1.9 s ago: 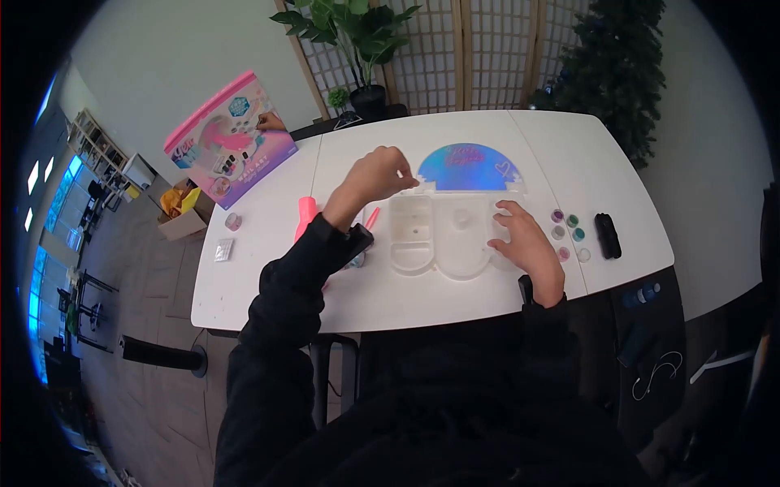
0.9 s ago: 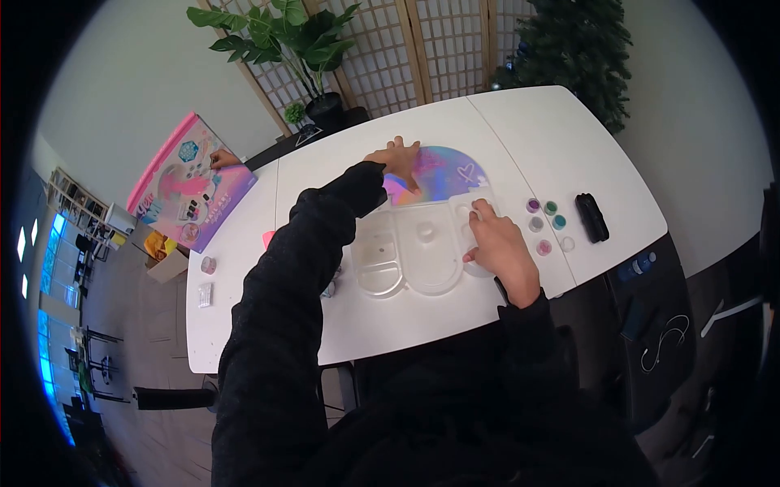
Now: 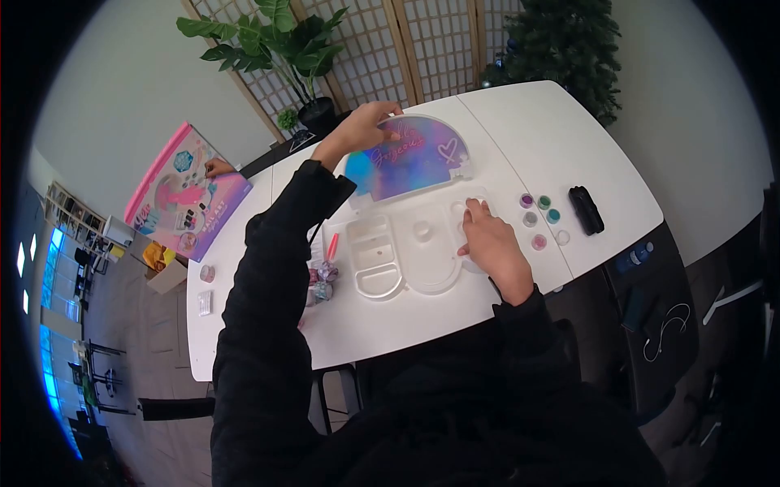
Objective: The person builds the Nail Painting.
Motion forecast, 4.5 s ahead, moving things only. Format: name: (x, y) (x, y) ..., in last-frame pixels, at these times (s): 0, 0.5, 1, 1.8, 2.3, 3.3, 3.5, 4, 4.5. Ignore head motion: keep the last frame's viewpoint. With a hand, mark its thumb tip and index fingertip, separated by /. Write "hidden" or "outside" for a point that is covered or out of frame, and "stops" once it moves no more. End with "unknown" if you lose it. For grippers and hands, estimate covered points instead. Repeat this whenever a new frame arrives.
holographic semicircular lid: (408, 157) (405, 174) (408, 184) (402, 195) stops
pink mannequin hand: (266, 245) (266, 245) (266, 245) (266, 245) (266, 245) (266, 245) (266, 245) (273, 259) (409, 236)
left hand: (398, 138)/(398, 123) (392, 153)/(416, 124) (395, 167)/(428, 138) (389, 180)/(403, 135) (340, 215)/(340, 191) (260, 234)/(263, 220) (263, 243)/(253, 227) (274, 236)/(258, 225) (414, 208)/(396, 188)

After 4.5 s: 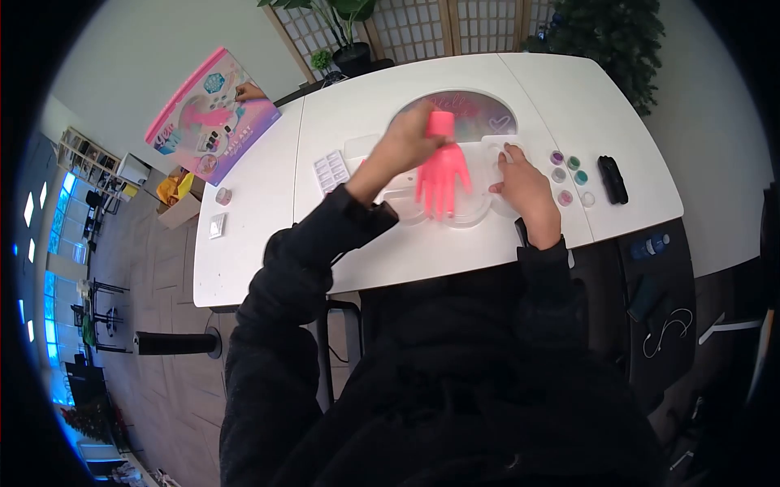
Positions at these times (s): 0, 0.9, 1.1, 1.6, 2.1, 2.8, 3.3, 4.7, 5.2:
pink mannequin hand: (441, 166) (463, 172) (461, 171) (467, 180) (468, 181) (462, 178) stops
clear compartment box of nail tips: (331, 172) (331, 172) (331, 172) (331, 172) (331, 172) (331, 172) (333, 171) (354, 144) (391, 150)
left hand: (450, 138)/(435, 117) (466, 143)/(442, 132) (464, 143)/(437, 148) (471, 157)/(444, 160) (470, 157)/(445, 160) (321, 172)/(309, 149) (331, 188)/(315, 160) (345, 128)/(339, 112) (383, 134)/(377, 127)
right hand: (496, 183)/(501, 153) (510, 177)/(502, 151) (511, 178)/(502, 150) (513, 183)/(503, 152) (516, 181)/(504, 151) (511, 190)/(503, 155) stops

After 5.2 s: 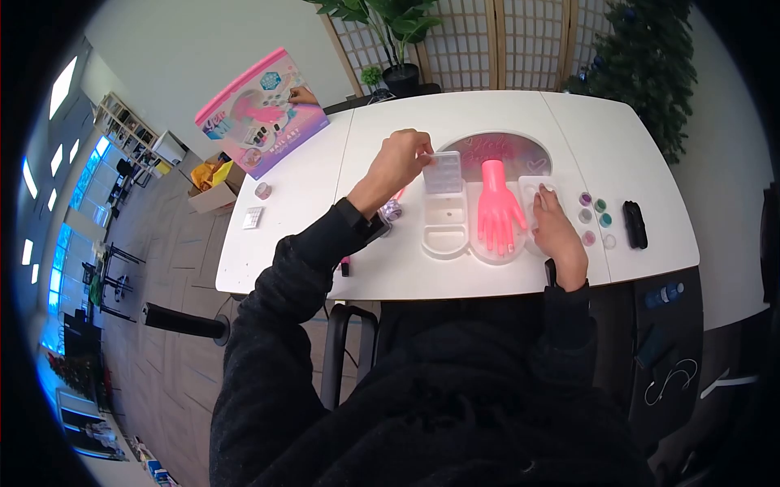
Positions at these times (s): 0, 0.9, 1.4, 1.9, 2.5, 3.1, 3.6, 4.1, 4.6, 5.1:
small pink nail tool: (400, 194) (396, 160) (438, 172) (452, 187) stops
left hand: (431, 157)/(426, 150) (387, 170)/(386, 167) (443, 174)/(444, 170) (448, 181)/(448, 180) (444, 180)/(444, 182) (393, 187)/(405, 163) (381, 206)/(384, 186) (374, 223)/(383, 202) (380, 234)/(389, 202) (383, 234)/(394, 201)

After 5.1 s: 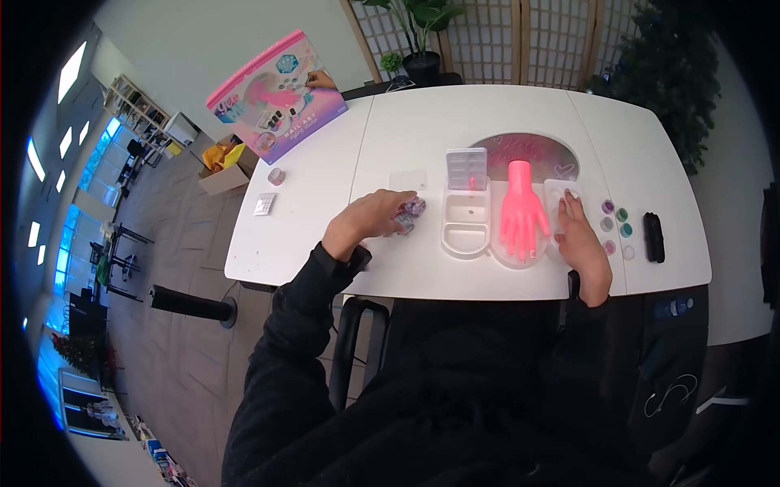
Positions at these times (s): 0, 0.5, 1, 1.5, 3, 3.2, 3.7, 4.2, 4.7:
small jar of pink decorations: hidden hidden (394, 212) (394, 212) hidden hidden (401, 213) (398, 200) (443, 200)
left hand: (402, 230)/(415, 195) (400, 233)/(412, 190) (340, 203)/(336, 177) (355, 191)/(351, 171) (406, 231)/(407, 188) (404, 232)/(407, 199) (404, 231)/(407, 203) (405, 206)/(410, 192) (450, 207)/(454, 192)

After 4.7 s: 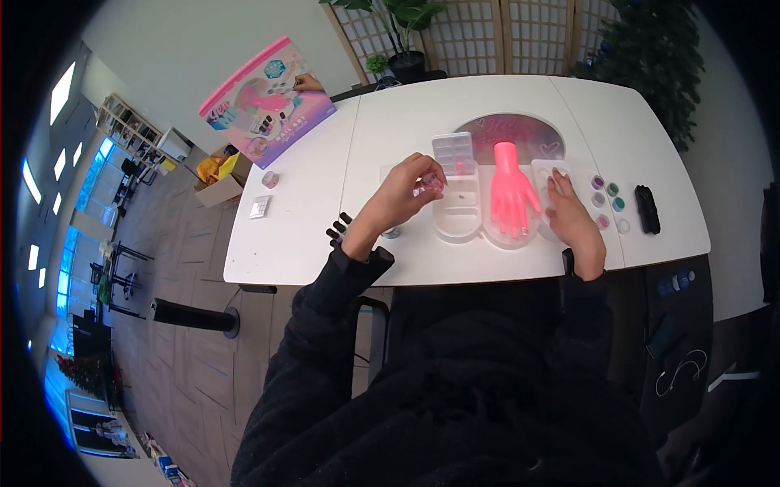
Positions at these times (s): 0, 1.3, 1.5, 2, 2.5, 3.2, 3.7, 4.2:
small jar of pink decorations: (431, 184) (447, 199) stops
small jar of blue decorations: (392, 231) (392, 231) (395, 225) (454, 191) (468, 198) stops
small jar of purple decorations: (410, 195) (410, 195) (410, 195) (410, 195) (410, 195) (410, 195) (413, 196) (446, 188)
left hand: (439, 190)/(442, 175) (416, 198)/(417, 179) (389, 231)/(391, 213) (450, 194)/(451, 179) (457, 195)/(464, 184) (456, 211)/(464, 190) (409, 200)/(414, 185) (444, 187)/(446, 175)

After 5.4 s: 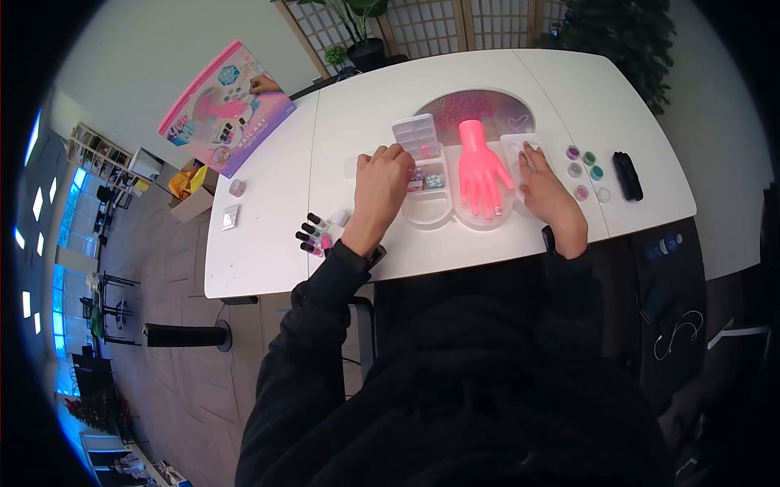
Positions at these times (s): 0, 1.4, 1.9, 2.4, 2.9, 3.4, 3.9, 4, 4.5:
small whitish translucent jar: hidden (349, 212) (427, 167) (435, 175) stops
left hand: (408, 169)/(412, 164) (348, 203)/(353, 185) (430, 172)/(432, 156) (432, 175)/(430, 170) (428, 175)/(427, 172) (427, 183)/(425, 173) (421, 184)/(421, 173) (420, 184)/(423, 166) (408, 182)/(410, 175)

